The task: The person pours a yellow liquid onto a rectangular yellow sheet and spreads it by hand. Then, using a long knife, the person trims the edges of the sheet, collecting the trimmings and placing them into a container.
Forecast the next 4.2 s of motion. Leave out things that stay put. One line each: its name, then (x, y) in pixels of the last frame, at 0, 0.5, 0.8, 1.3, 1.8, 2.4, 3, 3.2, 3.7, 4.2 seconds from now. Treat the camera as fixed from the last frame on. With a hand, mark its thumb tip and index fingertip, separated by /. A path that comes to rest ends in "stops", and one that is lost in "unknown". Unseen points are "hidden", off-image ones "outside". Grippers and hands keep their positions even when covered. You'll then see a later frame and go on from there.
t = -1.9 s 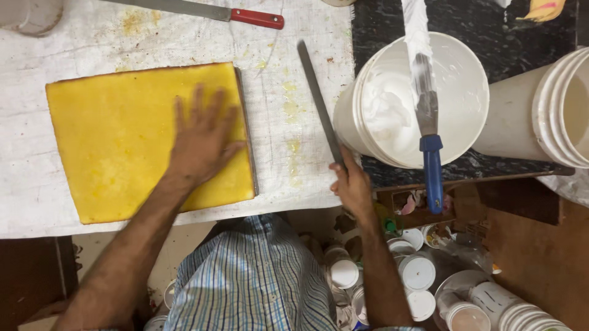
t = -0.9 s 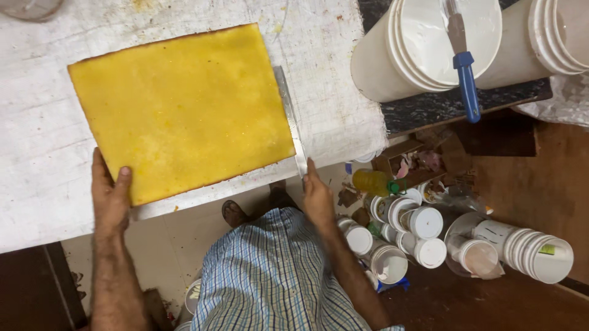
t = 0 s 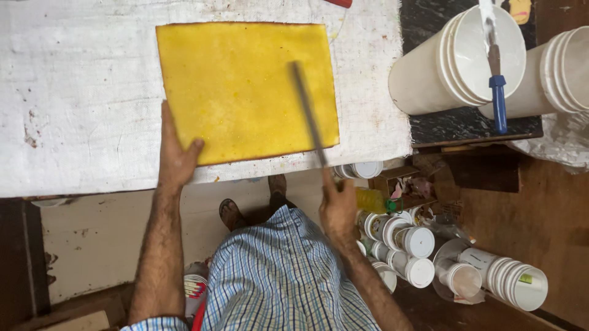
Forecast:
rectangular yellow cake sheet: (248, 92) (254, 100) (251, 93) (276, 91) (271, 89) (274, 81) (265, 88) (263, 87) (256, 94) (250, 95)
long black-handled knife: (311, 129) (287, 100) (251, 130) (307, 123) (381, 108) (344, 109) (338, 106) (353, 101) (364, 115) (368, 109)
left hand: (204, 140)/(164, 103) (224, 173)/(174, 117) (222, 166)/(165, 115) (231, 89)/(198, 60) (353, 134)/(338, 122) (324, 90)/(303, 56) (249, 88)/(214, 56) (245, 80)/(210, 46) (255, 95)/(220, 61) (203, 144)/(170, 122)
right hand: (330, 187)/(331, 168) (305, 161)/(299, 138) (300, 178)/(288, 160) (346, 181)/(347, 159) (381, 155)/(387, 137) (348, 159)/(355, 134) (341, 163)/(348, 136) (346, 166)/(356, 141) (354, 171)/(365, 146) (362, 160)/(371, 136)

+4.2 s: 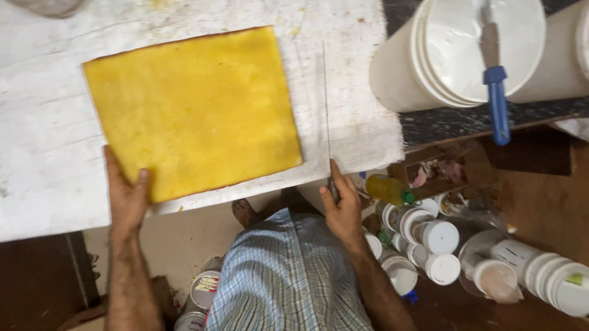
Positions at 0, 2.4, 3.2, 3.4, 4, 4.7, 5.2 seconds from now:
rectangular yellow cake sheet: (198, 113) (217, 103) (217, 119) (215, 118) (219, 111) (227, 111) (209, 107)
long black-handled knife: (328, 124) (297, 115) (292, 121) (293, 131) (292, 126) (286, 123) (349, 86)
thin yellow-orange cake trimming: hidden hidden hidden hidden (297, 102) (298, 86) (356, 52)
left hand: (144, 177)/(107, 156) (279, 62)/(275, 49) (291, 108)/(285, 84) (290, 107)/(284, 84) (292, 106)/(285, 81) (292, 108)/(285, 81) (208, 173)/(170, 164)
right hand: (323, 185)/(332, 156) (302, 165)/(313, 146) (302, 179)/(314, 161) (304, 184)/(315, 167) (305, 180)/(314, 163) (309, 179)/(319, 160) (310, 144)/(318, 122)

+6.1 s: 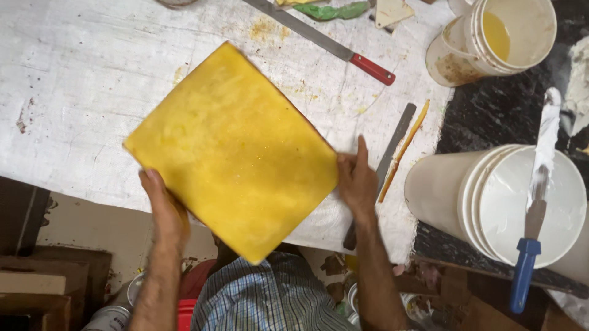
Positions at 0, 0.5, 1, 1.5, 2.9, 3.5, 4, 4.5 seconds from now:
rectangular yellow cake sheet: (235, 152) (249, 132) (238, 135) (242, 138) hidden hidden (247, 164) (248, 171)
long black-handled knife: (383, 170) (384, 164) (353, 177) (315, 164) (323, 141) (322, 150) (312, 174) (310, 187)
left hand: (148, 170)/(150, 158) (190, 86)/(193, 69) (279, 58)/(265, 41) (307, 63)/(294, 56) unknown
right hand: (338, 156)/(359, 137) (341, 214)/(366, 204) (348, 240)/(359, 226) (320, 213)/(330, 194) (313, 196)/(332, 184) (309, 209)/(330, 197) (298, 242)/(319, 227) (296, 258)/(318, 244)

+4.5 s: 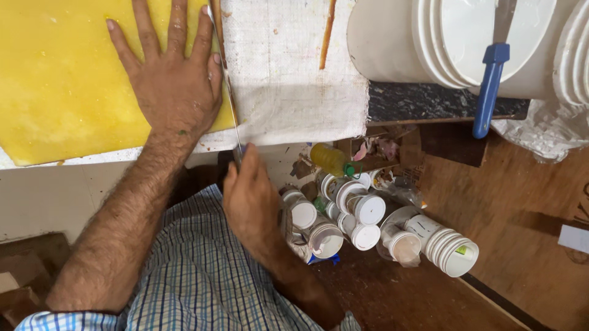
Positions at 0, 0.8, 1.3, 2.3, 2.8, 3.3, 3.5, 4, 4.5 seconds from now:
rectangular yellow cake sheet: (106, 60) (97, 46) (103, 45) outside (119, 16) (114, 38) (112, 47) (108, 57) (104, 32)
long black-handled knife: (227, 83) (224, 64) (224, 80) (223, 28) (230, 49) (231, 80) (221, 83) (218, 71) (279, 51)
left hand: (213, 59)/(203, 21) (216, 63)/(205, 20) (218, 64)/(205, 26) outside outside unknown
right hand: (229, 167)/(251, 143) (235, 167)/(255, 141) (238, 169)/(257, 144) (243, 137)/(263, 108) (235, 128)/(256, 99) (245, 172)/(262, 144) (237, 172)/(254, 144) (236, 159)/(252, 132) (258, 138)/(268, 109)

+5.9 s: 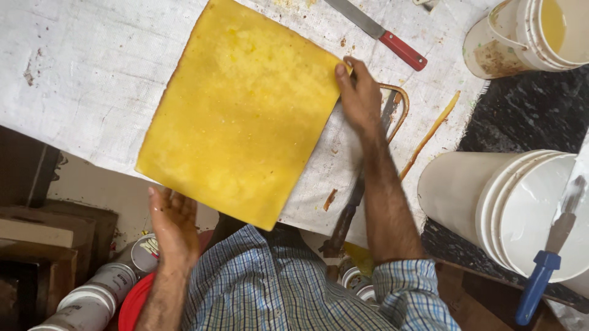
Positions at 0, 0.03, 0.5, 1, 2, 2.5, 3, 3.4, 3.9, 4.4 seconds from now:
rectangular yellow cake sheet: (244, 110) (241, 112) (208, 118) (229, 110) hidden hidden (249, 125) (248, 136) (249, 138) (250, 141)
long black-handled knife: (362, 175) (362, 175) (362, 175) (377, 178) (326, 157) (327, 157) (327, 163) (317, 168) (310, 180) (313, 163)
left hand: (148, 193)/(173, 180) (144, 190)/(168, 177) (87, 91)/(121, 88) (148, 67)/(134, 43) unknown
right hand: (338, 66)/(347, 60) (337, 72)/(347, 65) (314, 164)/(321, 164) (342, 233)/(371, 219) (303, 213)/(319, 209) (302, 213)/(315, 210) (301, 219)/(316, 215) (288, 228)/(306, 223) (286, 234)/(307, 226) (289, 227)/(305, 221)

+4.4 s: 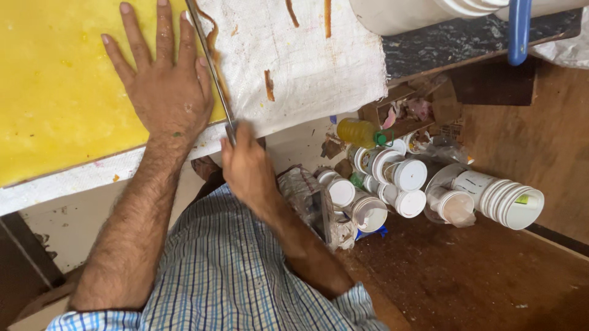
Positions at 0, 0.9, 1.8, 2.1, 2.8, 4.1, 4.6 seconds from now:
rectangular yellow cake sheet: (92, 69) (97, 57) (65, 36) (77, 42) (87, 42) (52, 81) (50, 55)
long black-handled knife: (211, 66) (222, 65) (231, 38) (223, 16) (226, 19) outside outside
left hand: (201, 59)/(183, 24) (203, 59)/(187, 17) outside outside outside (1, 177)/(4, 183) outside
right hand: (228, 147)/(243, 133) (240, 148)/(252, 141) (261, 138)/(269, 130) (248, 129)/(260, 113) (250, 152)/(261, 131) outside (189, 89)/(214, 92)

